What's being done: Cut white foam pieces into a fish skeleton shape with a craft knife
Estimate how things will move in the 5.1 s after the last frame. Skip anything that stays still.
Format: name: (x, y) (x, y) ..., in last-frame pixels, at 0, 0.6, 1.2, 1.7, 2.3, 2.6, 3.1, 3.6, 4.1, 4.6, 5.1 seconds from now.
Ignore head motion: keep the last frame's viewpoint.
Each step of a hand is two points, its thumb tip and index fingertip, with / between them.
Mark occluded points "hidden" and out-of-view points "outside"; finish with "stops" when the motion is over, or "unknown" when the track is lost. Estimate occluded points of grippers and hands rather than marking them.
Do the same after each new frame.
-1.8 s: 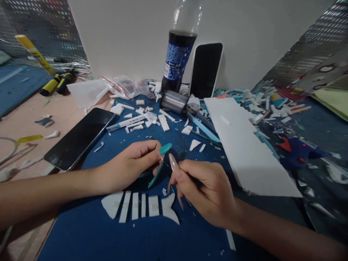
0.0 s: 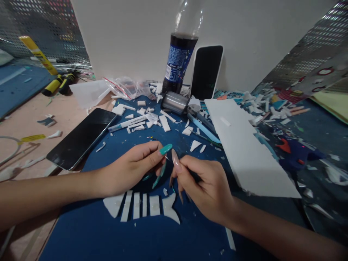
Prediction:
left hand: (169, 149)/(161, 167) (157, 148)/(150, 162) (154, 150)/(149, 165) (150, 147)/(145, 150) (154, 146)/(139, 147) (149, 150)/(138, 148) (144, 148)/(146, 149) (165, 143)/(156, 162) (166, 146)/(159, 167) stops
right hand: (175, 163)/(179, 187) (174, 156)/(172, 177) (179, 158)/(169, 173) (181, 152)/(179, 171) (180, 152)/(179, 172) (180, 151)/(180, 171) (180, 150)/(180, 170) (178, 169)/(181, 190) (173, 169)/(175, 189) stops

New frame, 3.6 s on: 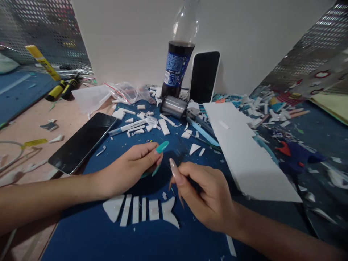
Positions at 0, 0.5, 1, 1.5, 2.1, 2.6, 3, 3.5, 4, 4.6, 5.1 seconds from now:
left hand: (163, 147)/(155, 165) (164, 149)/(158, 170) (163, 151)/(158, 171) (163, 150)/(159, 171) (164, 151)/(157, 171) (164, 149)/(155, 169) (165, 152)/(158, 168) (150, 150)/(144, 168) (154, 159)/(154, 165) (164, 150)/(158, 146) (158, 146)/(157, 148)
right hand: (176, 173)/(179, 194) (171, 173)/(173, 192) (171, 173)/(173, 194) (170, 173)/(173, 193) (170, 174)/(173, 193) (170, 171)/(173, 191) (171, 168)/(173, 187) (171, 156)/(170, 175) (173, 162)/(175, 180) (182, 147)/(181, 165) (181, 149)/(181, 167)

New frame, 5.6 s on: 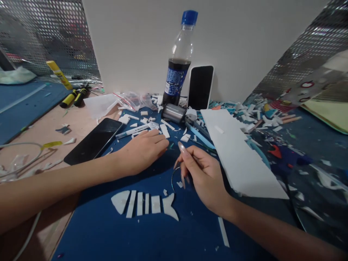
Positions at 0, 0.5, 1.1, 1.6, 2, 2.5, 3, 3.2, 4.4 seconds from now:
left hand: (166, 148)/(160, 154) (169, 149)/(162, 165) (169, 150)/(162, 166) (169, 149)/(163, 165) (169, 150)/(163, 166) (171, 153)/(164, 164) (158, 145)/(152, 156) (158, 150)/(156, 160) (165, 149)/(159, 153)
right hand: (181, 149)/(180, 164) (181, 163)/(180, 178) (176, 165)/(178, 180) (176, 167)/(177, 180) (177, 166)/(179, 181) (175, 163)/(178, 179) (176, 155)/(173, 168) (178, 157)/(176, 171) (185, 151)/(185, 167)

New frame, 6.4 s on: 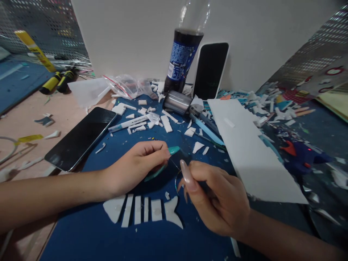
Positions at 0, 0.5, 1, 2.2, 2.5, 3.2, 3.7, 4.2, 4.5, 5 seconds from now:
left hand: (173, 149)/(158, 165) (172, 147)/(162, 163) (172, 148)/(162, 164) (166, 147)/(160, 163) (168, 147)/(161, 163) (167, 141)/(163, 160) stops
right hand: (187, 176)/(185, 189) (185, 175)/(185, 189) (183, 173)/(185, 188) (178, 152)/(176, 166) (177, 152)/(176, 166) (184, 148)/(182, 159) (182, 149)/(180, 162) (181, 149)/(181, 162) (181, 150)/(180, 163) (178, 151)/(177, 165)

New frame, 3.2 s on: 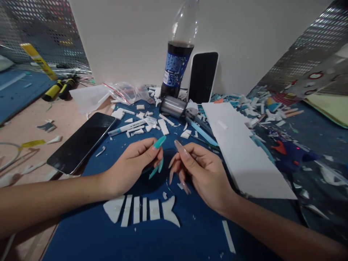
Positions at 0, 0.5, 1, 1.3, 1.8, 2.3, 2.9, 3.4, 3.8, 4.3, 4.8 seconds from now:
left hand: (163, 143)/(159, 160) (164, 145)/(157, 163) (164, 145)/(158, 163) (164, 145)/(158, 163) (165, 143)/(156, 161) (161, 144)/(153, 159) (162, 148)/(151, 165) (154, 142)/(149, 158) (159, 157)/(152, 174) (147, 131)/(145, 135) (146, 138)/(142, 139)
right hand: (178, 148)/(177, 159) (177, 150)/(175, 162) (176, 150)/(176, 162) (175, 151)/(175, 163) (172, 152)/(173, 165) (170, 154)/(170, 168) (170, 153)/(171, 167) (185, 146)/(169, 162) (174, 163)/(174, 178) (183, 144)/(182, 162) (180, 145)/(181, 163)

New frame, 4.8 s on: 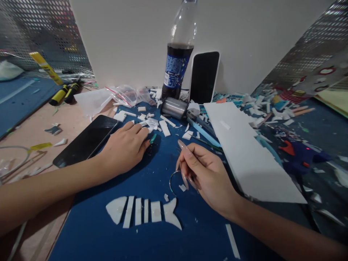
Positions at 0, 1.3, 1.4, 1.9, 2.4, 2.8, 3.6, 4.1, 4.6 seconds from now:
left hand: (148, 140)/(144, 141) (149, 157)/(138, 143) (147, 156)/(136, 144) (141, 145)/(134, 141) (143, 148)/(134, 147) (136, 139)/(133, 140) (148, 145)/(149, 147) (150, 147)/(147, 151) (163, 143)/(152, 161)

